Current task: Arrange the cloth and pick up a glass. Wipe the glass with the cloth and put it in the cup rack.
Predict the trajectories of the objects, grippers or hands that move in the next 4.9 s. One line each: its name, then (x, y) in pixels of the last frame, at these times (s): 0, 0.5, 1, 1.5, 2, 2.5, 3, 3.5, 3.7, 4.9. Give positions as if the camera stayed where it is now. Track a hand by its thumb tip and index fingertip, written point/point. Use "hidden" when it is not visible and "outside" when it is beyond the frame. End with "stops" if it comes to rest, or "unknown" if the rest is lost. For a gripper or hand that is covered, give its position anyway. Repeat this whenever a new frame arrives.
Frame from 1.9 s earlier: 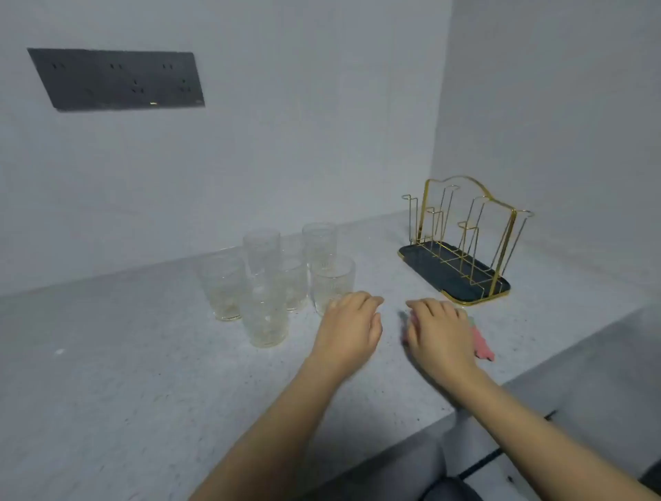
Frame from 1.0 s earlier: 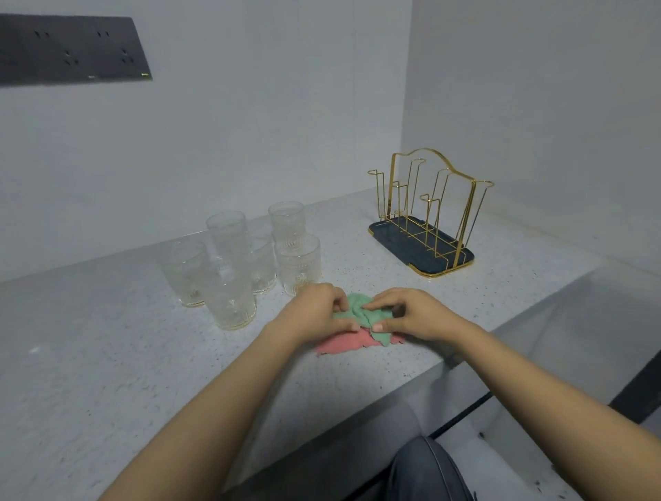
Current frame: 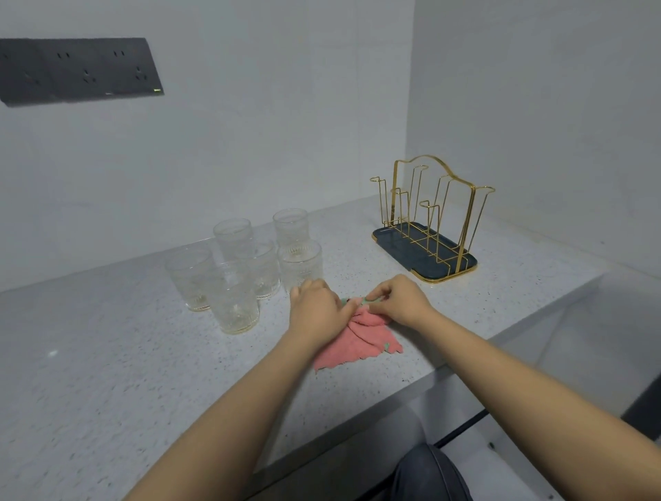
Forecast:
pink and green cloth: (358, 336) (356, 323) (357, 279) (383, 298) (382, 317) (382, 321) (366, 319) (360, 302) (356, 295) (347, 265)
clear ribbed glass: (301, 264) (301, 264) (301, 264) (301, 264) (301, 264) (301, 264) (301, 264) (299, 268) (300, 267) (324, 285)
left hand: (356, 296)/(339, 309) (352, 298)/(344, 293) (315, 209)/(311, 214) (339, 252)/(336, 253) (346, 307)/(347, 313) (353, 337)/(349, 347) (357, 332)/(352, 332) (305, 274)/(278, 269) (320, 272)/(281, 263) (325, 262)/(328, 265)
right hand: (364, 306)/(367, 302) (393, 270)/(389, 274) (384, 219)/(398, 239) (406, 237)/(407, 246) (410, 305)/(406, 307) (411, 338)/(410, 335) (376, 334)/(379, 330) (362, 262)/(361, 270) (363, 258)/(356, 264) (349, 255)/(349, 234)

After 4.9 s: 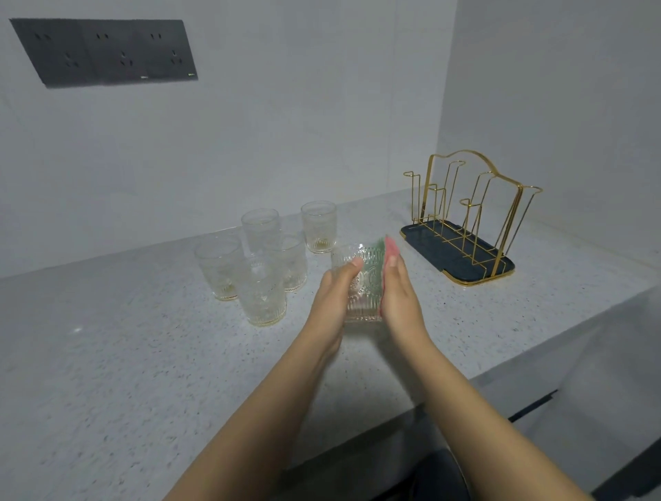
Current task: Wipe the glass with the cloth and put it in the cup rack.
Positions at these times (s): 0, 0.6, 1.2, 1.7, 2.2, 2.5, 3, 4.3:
pink and green cloth: (384, 263) (364, 267) (364, 261) (351, 268) (369, 269) (379, 269) (381, 267) (375, 298)
clear ribbed glass: (359, 283) (342, 271) (332, 271) (332, 273) (345, 274) (350, 276) (353, 290) (363, 295)
left hand: (360, 259)/(361, 262) (351, 259)/(351, 259) (334, 248)/(334, 248) (347, 259)/(346, 263) (344, 256)/(342, 251) (360, 269)/(363, 263) (364, 288)/(365, 274) (355, 263)/(368, 276)
right hand: (388, 253)/(387, 230) (375, 241)/(365, 228) (369, 246)/(368, 227) (354, 266)/(360, 239) (366, 264)/(384, 239) (388, 251)/(381, 242) (394, 245)/(373, 245) (355, 325)/(342, 308)

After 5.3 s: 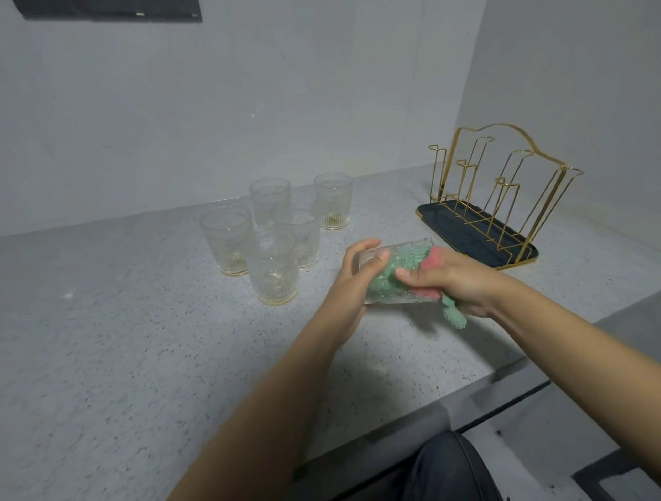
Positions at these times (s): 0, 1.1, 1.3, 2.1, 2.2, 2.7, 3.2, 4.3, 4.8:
pink and green cloth: (416, 276) (419, 280) (406, 296) (433, 277) (418, 288) (422, 270) (427, 247) (415, 267) (425, 256)
clear ribbed glass: (398, 273) (399, 279) (395, 287) (409, 277) (404, 280) (389, 269) (393, 276) (371, 256) (397, 279)
left hand: (392, 249)/(389, 245) (391, 245)/(390, 252) (385, 250)/(394, 270) (408, 261)/(403, 257) (402, 254)/(409, 266) (372, 242)/(413, 269) (412, 285)/(412, 275) (406, 258)/(395, 258) (433, 298)/(408, 263)
right hand: (385, 273)/(397, 301) (388, 263)/(377, 286) (377, 312)/(360, 302) (400, 284)/(387, 294) (401, 321)/(381, 310) (408, 296)/(404, 279) (408, 260)/(411, 253) (436, 236)/(417, 228) (456, 223)/(428, 206)

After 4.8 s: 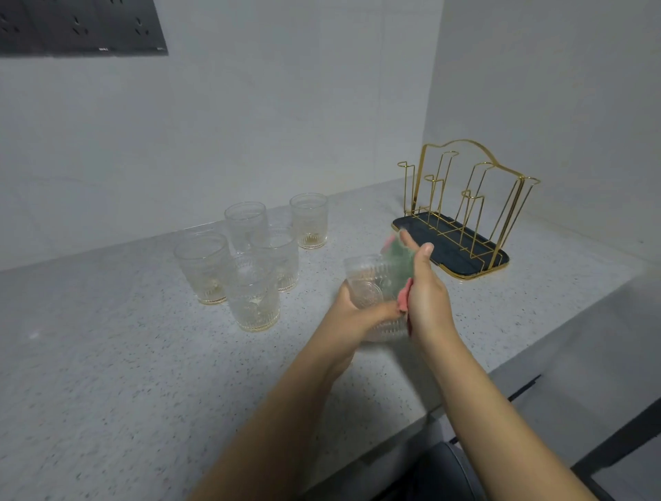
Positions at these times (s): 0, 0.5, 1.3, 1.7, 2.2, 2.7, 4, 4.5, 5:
pink and green cloth: (401, 272) (418, 285) (407, 276) (403, 275) (397, 280) (398, 278) (450, 248) (418, 239) (412, 244)
clear ribbed glass: (376, 296) (384, 304) (384, 280) (382, 282) (377, 278) (378, 279) (393, 189) (404, 140) (405, 179)
left hand: (412, 313)/(386, 279) (393, 287)/(421, 308) (400, 289)/(376, 269) (395, 290)/(372, 271) (373, 272)/(376, 281) (358, 265)/(395, 287) (394, 190)/(361, 184) (416, 128)/(383, 111) (429, 164)/(401, 146)
right hand: (427, 239)/(400, 223) (434, 231)/(410, 273) (435, 219)/(420, 264) (428, 220)/(418, 264) (422, 219)/(413, 263) (420, 215)/(413, 259) (475, 186)/(463, 225) (438, 183)/(423, 217) (430, 195)/(419, 223)

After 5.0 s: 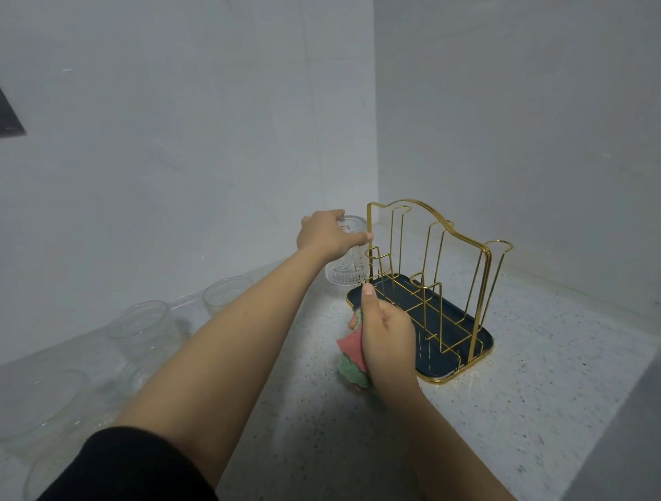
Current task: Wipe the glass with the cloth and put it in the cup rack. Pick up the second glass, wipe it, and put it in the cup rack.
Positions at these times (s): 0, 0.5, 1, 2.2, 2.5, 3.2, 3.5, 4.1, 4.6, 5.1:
pink and green cloth: (353, 357) (350, 370) (289, 483) (307, 489) outside (236, 483) outside outside outside outside
clear ribbed glass: (64, 465) (64, 465) (101, 498) outside outside outside (152, 500) outside outside outside
left hand: (374, 230)/(341, 208) (354, 237)/(325, 216) (216, 378)/(208, 345) (197, 473)/(186, 423) (205, 449)/(229, 411) (213, 473)/(229, 435) (131, 446)/(204, 402) (155, 456)/(228, 414) (159, 465)/(226, 414) (186, 468)/(227, 428)
right hand: (371, 282)/(360, 325) (366, 296)/(354, 344) (302, 365)/(277, 434) (318, 432)/(306, 404) outside/(187, 443) (237, 444)/(261, 370) outside/(182, 421) (179, 482)/(218, 390) (186, 484)/(218, 393) (209, 473)/(233, 392)

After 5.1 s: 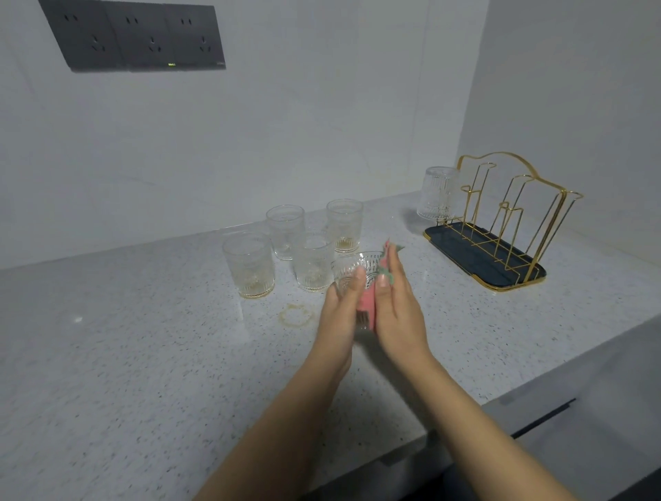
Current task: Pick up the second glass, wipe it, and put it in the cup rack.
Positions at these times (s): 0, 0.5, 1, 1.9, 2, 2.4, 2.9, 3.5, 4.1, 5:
pink and green cloth: (370, 297) (369, 302) (366, 302) (374, 307) (394, 300) (429, 273) (407, 284) (412, 299) (400, 311) (414, 299)
clear ribbed glass: (358, 288) (359, 282) (363, 279) (369, 284) (378, 291) (389, 301) (378, 295) (395, 311) (388, 309) (394, 304)
left hand: (368, 266)/(369, 269) (370, 267)/(367, 267) (351, 254)/(362, 260) (356, 260)/(368, 266) (379, 274)/(378, 271) (401, 302)/(383, 289) (377, 293)/(373, 276) (397, 278)/(392, 285) (384, 277)/(398, 297) (385, 276)/(388, 285)
right hand: (382, 269)/(388, 239) (382, 272)/(387, 241) (384, 265)/(390, 235) (399, 272)/(396, 248) (421, 265)/(398, 258) (436, 227)/(402, 231) (394, 305)/(397, 283) (401, 298)/(414, 313) (391, 351)/(395, 352) (391, 301)/(398, 310)

